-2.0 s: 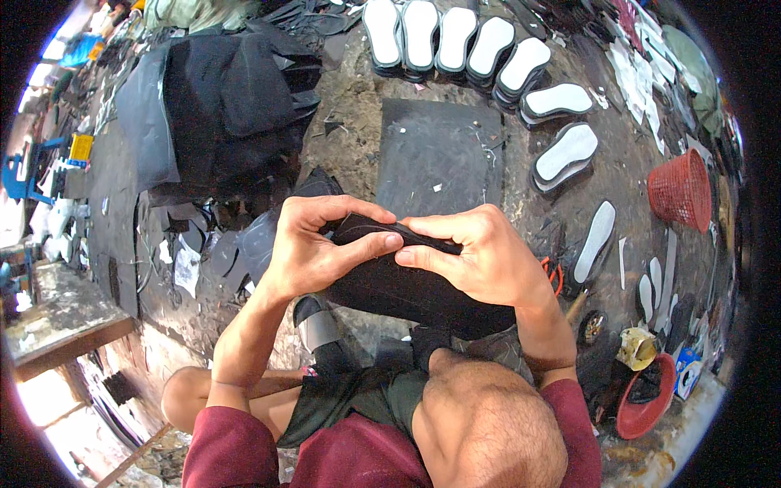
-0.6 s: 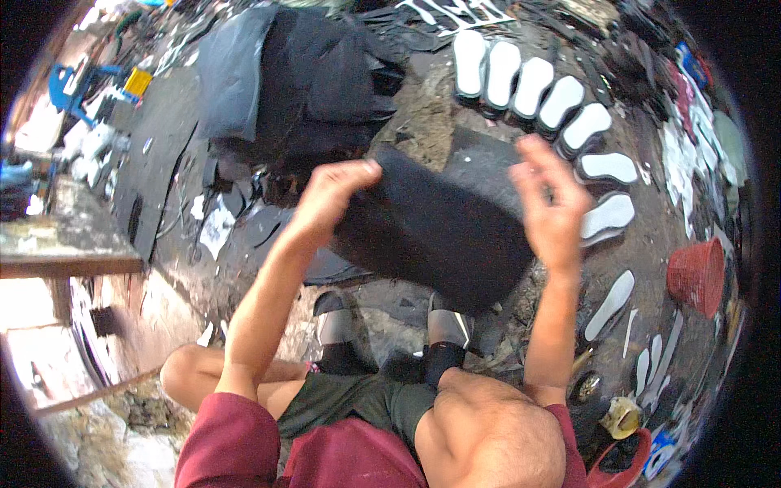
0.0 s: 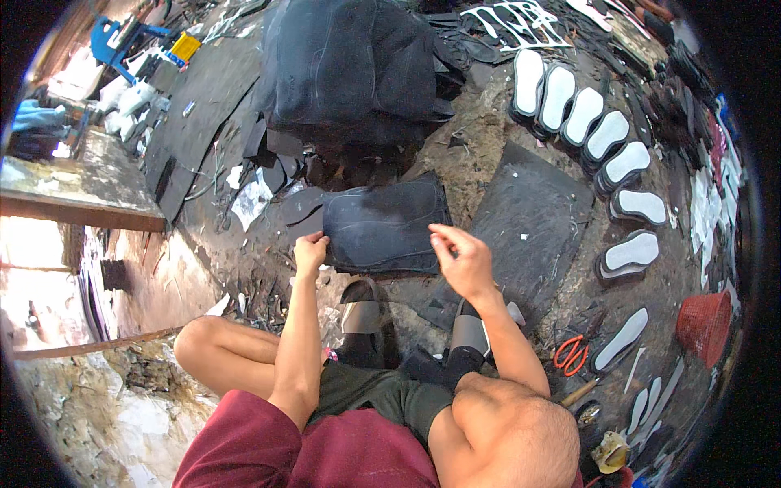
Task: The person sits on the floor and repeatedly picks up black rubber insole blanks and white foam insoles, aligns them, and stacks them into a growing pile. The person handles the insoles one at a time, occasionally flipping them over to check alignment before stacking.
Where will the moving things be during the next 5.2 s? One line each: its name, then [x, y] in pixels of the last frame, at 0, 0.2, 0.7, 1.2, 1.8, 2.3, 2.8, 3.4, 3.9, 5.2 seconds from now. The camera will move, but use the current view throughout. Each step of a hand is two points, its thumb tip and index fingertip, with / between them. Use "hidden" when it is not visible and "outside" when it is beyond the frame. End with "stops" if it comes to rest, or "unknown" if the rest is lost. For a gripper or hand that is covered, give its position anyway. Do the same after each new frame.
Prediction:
black rubber sheet: [381, 226] [383, 219] [390, 214] [393, 219] [522, 258] [499, 260] [495, 256] [523, 235] [540, 233] [521, 237]
bundle of black rubber sheets: [320, 63] [320, 63] [320, 63] [320, 63] [317, 56] [226, 134] [271, 200] stops
black sole with white insole: hidden hidden hidden hidden hidden hidden hidden hidden [592, 282] [653, 292]
black sole with white insole: [620, 339] [620, 339] [620, 339] [620, 339] [620, 339] [620, 339] [620, 339] [625, 330] [584, 278] [605, 355]
left hand: [323, 240]/[318, 232] [321, 239]/[321, 225] [347, 232]/[348, 218] [334, 230]/[327, 222] [313, 114]/[311, 128] [202, 179]/[215, 175] [445, 275]/[416, 262] [473, 235]/[464, 205] [552, 349]/[566, 287] [504, 266]/[521, 248]
right hand: [433, 238]/[432, 227] [375, 249]/[375, 239] [372, 227]/[377, 222] [405, 214]/[410, 208] [497, 316]/[489, 311] [515, 284]/[515, 274] [541, 249]/[558, 228] [603, 339]/[624, 345] [560, 326]/[586, 299] [652, 342]/[664, 336]

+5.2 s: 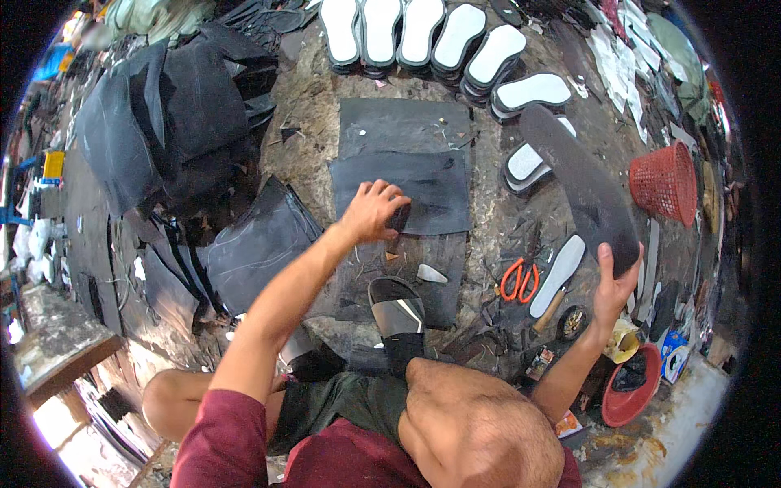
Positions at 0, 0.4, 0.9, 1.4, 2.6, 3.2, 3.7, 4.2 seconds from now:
black rubber sheet: [403, 193] [400, 177] [395, 173] [395, 173] [320, 270] [312, 350] [311, 277] [375, 264]
black sole with white insole: [583, 189] [540, 159] [405, 212] [405, 213] [363, 199] [348, 250] hidden hidden
left hand: [399, 230]/[409, 204] [384, 182]/[388, 168] [347, 223]/[336, 212] [352, 225]/[340, 216] [318, 193]/[336, 170] [270, 199]/[333, 148] [312, 191]/[350, 146] [365, 246]/[365, 169]
right hand: [605, 248]/[620, 233] [600, 201]/[624, 186] [465, 211]/[469, 190] [463, 212]/[466, 199] [398, 357]/[386, 327] [395, 327]/[398, 311] [390, 240]/[432, 195] [405, 233]/[406, 192]

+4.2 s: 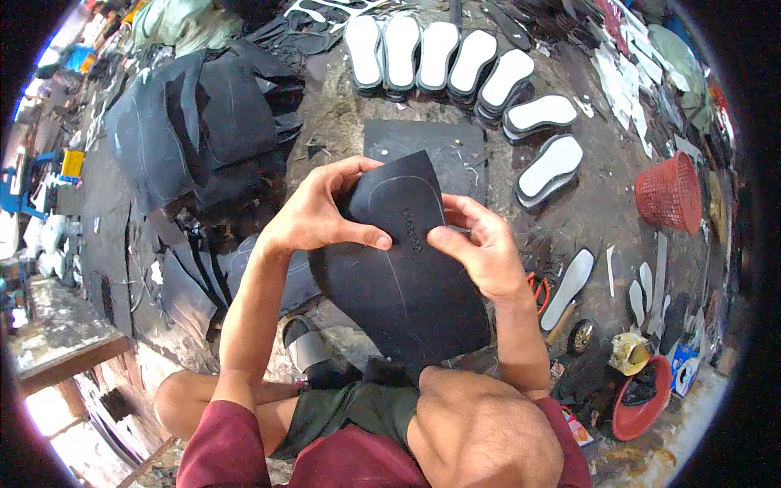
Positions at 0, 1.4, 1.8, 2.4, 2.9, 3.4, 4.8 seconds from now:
black rubber sheet: [400, 262] [433, 231] [433, 231] [433, 231] [433, 231] [433, 231] [318, 302]
black sole with white insole: [567, 289] [567, 294] [576, 262] [474, 208] [421, 235] [419, 235] hidden
left hand: [391, 248]/[392, 179] [382, 246]/[362, 222] [390, 240]/[396, 229] [395, 219]/[392, 205] [368, 240]/[356, 237] [368, 241]/[355, 236] [332, 230]/[361, 202]
right hand: [427, 237]/[428, 202] [576, 258]/[604, 241] [622, 272]/[650, 227] [528, 232]/[555, 185] [468, 241]/[482, 216] [467, 237]/[481, 216] [389, 268]/[392, 236]

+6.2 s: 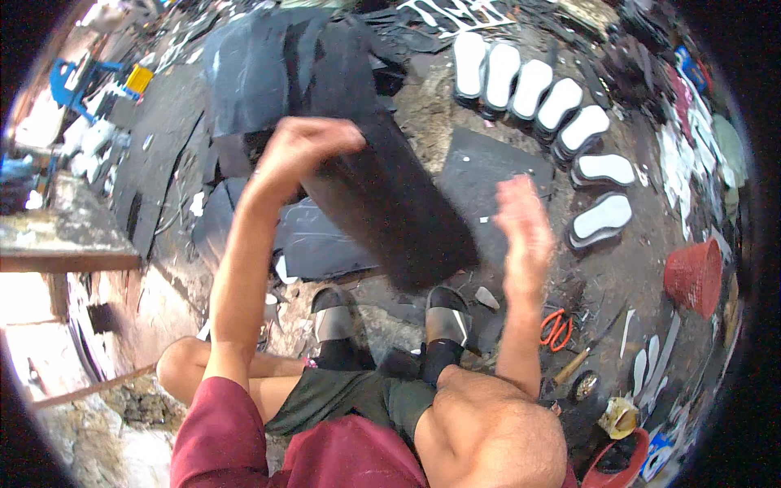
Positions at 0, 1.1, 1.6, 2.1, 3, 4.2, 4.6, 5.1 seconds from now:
black rubber sheet: [388, 205] [241, 62] stops
black rubber sheet: [323, 240] [344, 223] [525, 205] [501, 240] [517, 202] stops
stack of soles with white insoles: [600, 221] [600, 221] [600, 221] [607, 223] [542, 246] [582, 298] [573, 301] [573, 301]
black sole with white insole: hidden hidden hidden hidden [552, 257] [620, 328] [569, 275] [564, 272]
black sole with white insole: hidden hidden hidden hidden [535, 232] [581, 300] [534, 248] [629, 230]
left hand: [344, 144]/[348, 142] [303, 225]/[305, 230] [374, 218]/[368, 217] [473, 261]/[475, 232] [527, 289]/[524, 249] [558, 330]/[552, 290] [483, 278]/[503, 260] [525, 301]/[539, 255]
right hand: [509, 207]/[509, 188] [316, 262]/[330, 240] [511, 238]/[505, 239] [586, 213]/[606, 223] [526, 304]/[555, 270] [591, 367]/[616, 350] [574, 338]/[575, 293] [593, 258]/[606, 247]

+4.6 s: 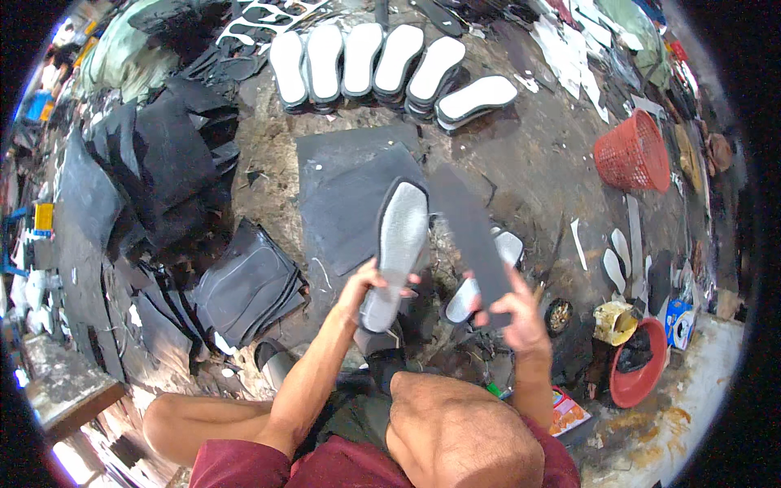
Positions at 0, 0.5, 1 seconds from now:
black rubber sheet: [351, 210] [351, 210] [357, 185]
black sole with white insole: [471, 242] [469, 235] [545, 217]
black sole with white insole: [395, 250] [518, 167] [518, 167]
left hand: [379, 283]/[400, 251] [443, 279]/[435, 230] [333, 185]/[350, 174]
right hand: [502, 308]/[488, 255] [494, 209]/[508, 188] [598, 230]/[622, 225]

